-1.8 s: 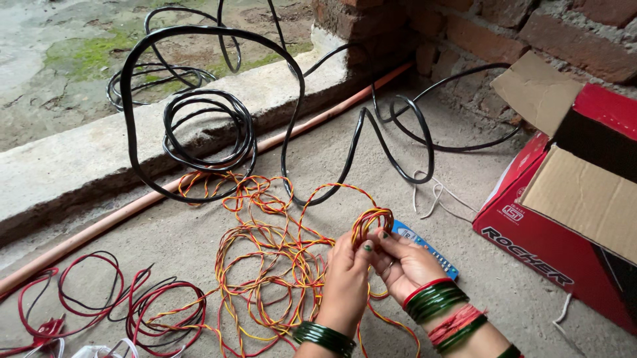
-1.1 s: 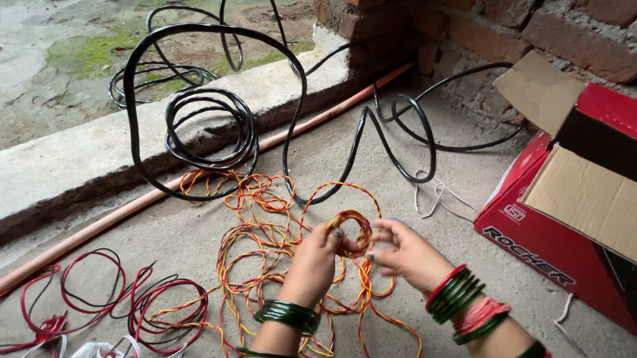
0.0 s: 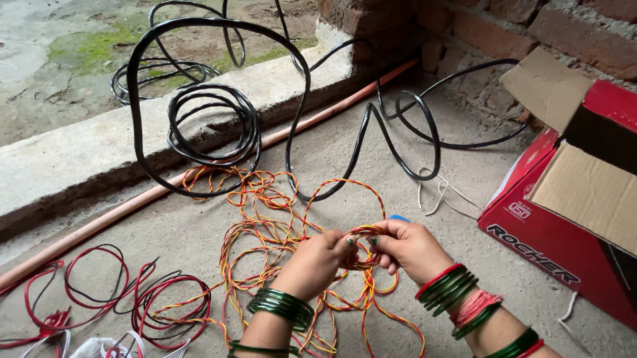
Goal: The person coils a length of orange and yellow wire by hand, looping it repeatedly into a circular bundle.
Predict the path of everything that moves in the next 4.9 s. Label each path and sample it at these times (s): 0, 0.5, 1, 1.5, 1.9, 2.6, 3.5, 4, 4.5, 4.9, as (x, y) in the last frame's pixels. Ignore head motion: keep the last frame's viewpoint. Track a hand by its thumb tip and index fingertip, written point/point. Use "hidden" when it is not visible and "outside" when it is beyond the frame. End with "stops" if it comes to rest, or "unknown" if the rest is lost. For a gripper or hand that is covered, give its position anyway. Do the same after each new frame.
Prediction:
orange and yellow twisted wire: (362, 247) (369, 231) (376, 222) (366, 234) (367, 246) (373, 219) (352, 218) (362, 233) (363, 237) (361, 241)
left hand: (353, 238)/(352, 254) (343, 242)/(323, 211) (325, 230)/(336, 211) (305, 201)/(309, 184) (300, 204)/(300, 202) (352, 212)/(341, 186) (338, 217)/(342, 210) (347, 237)/(340, 226) (330, 236)/(334, 237) (335, 213)/(338, 215)
right hand: (378, 240)/(366, 237) (386, 225)/(377, 223) (395, 217)/(389, 219) (383, 230)/(371, 225) (384, 240)/(376, 241) (393, 214)/(383, 214) (358, 219)/(345, 196) (375, 227)/(364, 229) (382, 232)/(372, 231) (382, 239)/(370, 237)

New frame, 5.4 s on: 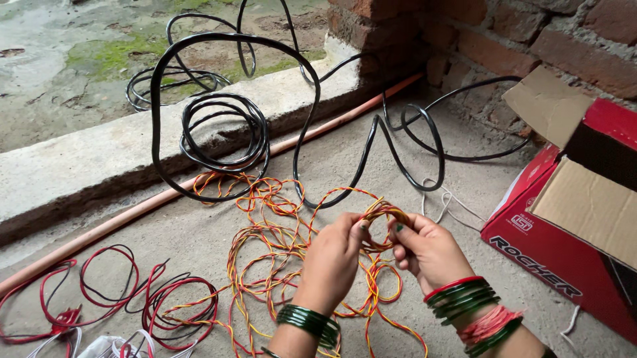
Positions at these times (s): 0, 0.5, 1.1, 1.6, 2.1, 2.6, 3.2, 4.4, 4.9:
orange and yellow twisted wire: (381, 225) (365, 239) (377, 252) (385, 241) (386, 229) (376, 233) (387, 230) (374, 276) (374, 269)
left hand: (364, 221)/(362, 219) (352, 242)/(343, 243) (366, 254)/(352, 221) (357, 214)/(371, 222) (384, 232)/(356, 214) (358, 234)/(353, 233) (379, 232)/(383, 231) (384, 253)/(369, 248) (347, 226)/(339, 230)
right hand: (399, 226)/(391, 224) (376, 254)/(390, 205) (394, 245)/(381, 235) (404, 235)/(393, 230) (402, 236)/(394, 230) (385, 239)/(378, 236) (391, 237)/(383, 231) (385, 263)/(374, 265) (388, 266)/(381, 269)

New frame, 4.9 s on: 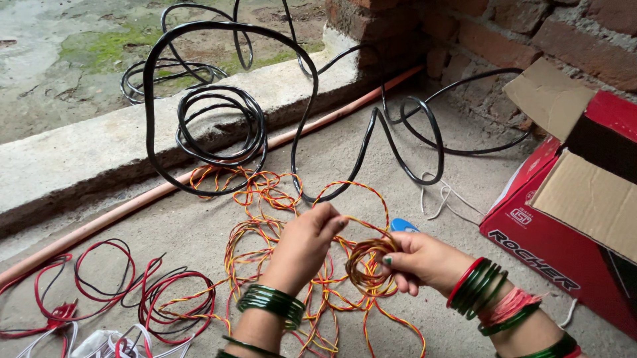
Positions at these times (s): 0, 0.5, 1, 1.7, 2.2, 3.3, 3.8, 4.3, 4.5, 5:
orange and yellow twisted wire: (371, 262) (370, 229) (365, 223) (381, 245) (367, 206) (341, 217) (336, 215) (335, 197) (350, 201) (363, 233)
left hand: (345, 218)/(336, 223) (329, 208)/(340, 214) (349, 214)/(357, 222) (381, 233)/(363, 219) (357, 217)/(347, 210) (329, 215)/(328, 218) (329, 219)/(319, 221) (323, 196)/(333, 197) (334, 205)/(346, 209) (353, 222)/(350, 224)
right hand: (386, 259)/(379, 261) (391, 232)/(384, 232) (384, 233)/(377, 232) (387, 238)/(372, 222) (387, 201)/(375, 198) (353, 229)/(349, 203) (345, 208)/(340, 209) (354, 200)/(348, 196) (368, 205)/(365, 204) (384, 235)/(375, 213)

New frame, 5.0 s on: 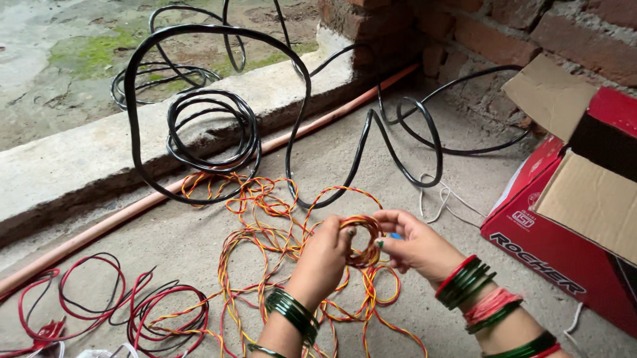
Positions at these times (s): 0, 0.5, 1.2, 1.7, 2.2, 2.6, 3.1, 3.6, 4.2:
orange and yellow twisted wire: (361, 240) (370, 232) (380, 213) (370, 216) (377, 251) (370, 242) (368, 231) (365, 240) (374, 247)
left hand: (351, 228)/(347, 230) (366, 242)/(346, 236) (366, 241)/(357, 231) (357, 229)/(359, 236) (361, 249)/(359, 244) (371, 259)/(347, 240) (364, 237)/(352, 234) (355, 238)/(342, 240) (359, 243)/(352, 239)
right hand: (382, 241)/(373, 219) (387, 228)/(377, 227) (401, 211)/(393, 210) (386, 227)/(380, 223) (381, 248)/(366, 228) (386, 235)/(374, 224) (393, 224)/(381, 215) (383, 248)/(384, 213) (390, 241)/(377, 234)

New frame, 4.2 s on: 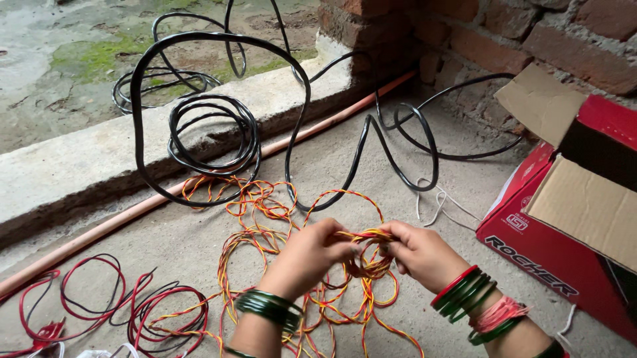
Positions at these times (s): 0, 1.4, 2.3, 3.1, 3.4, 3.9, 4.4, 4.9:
orange and yellow twisted wire: (370, 252) (367, 229) (375, 247) (365, 231) (376, 267) (383, 260) (387, 256) (399, 229)
left hand: (356, 248)/(349, 244) (352, 221)/(346, 223) (370, 242)/(361, 235) (347, 232)/(337, 236) (356, 256)/(351, 256) (373, 242)/(365, 247) (361, 229)/(354, 236) (392, 234)/(375, 242)
right hand: (387, 246)/(373, 239) (377, 246)/(372, 236) (394, 233)/(378, 233) (388, 234)/(378, 218) (382, 266)/(365, 245) (390, 249)/(376, 244) (396, 244)/(389, 245) (415, 221)/(407, 217)

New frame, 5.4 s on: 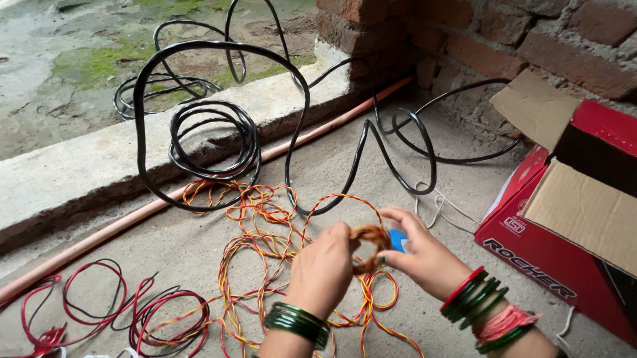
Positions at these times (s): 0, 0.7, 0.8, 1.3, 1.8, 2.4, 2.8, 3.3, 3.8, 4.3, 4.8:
orange and yellow twisted wire: (367, 249) (374, 267) (372, 264) (380, 234) (375, 223) (381, 265) (374, 271) (379, 270) (383, 256) (399, 226) (388, 234)
left hand: (350, 246)/(341, 246) (369, 249)/(363, 247) (364, 247)/(364, 247) (370, 237)/(379, 238) (350, 219)/(364, 228) (375, 261)/(364, 262) (373, 243)/(371, 262) (370, 238)/(354, 242) (366, 217)/(355, 226) (394, 234)/(372, 238) (380, 238)/(368, 245)
right hand: (384, 254)/(378, 217) (389, 258)/(369, 257) (386, 254)/(368, 250) (406, 222)/(394, 232) (402, 220)/(388, 224) (382, 265)/(369, 244) (382, 255)/(369, 247) (391, 262)/(374, 246) (393, 240)/(378, 229) (422, 216)/(415, 206) (412, 230)/(408, 223)

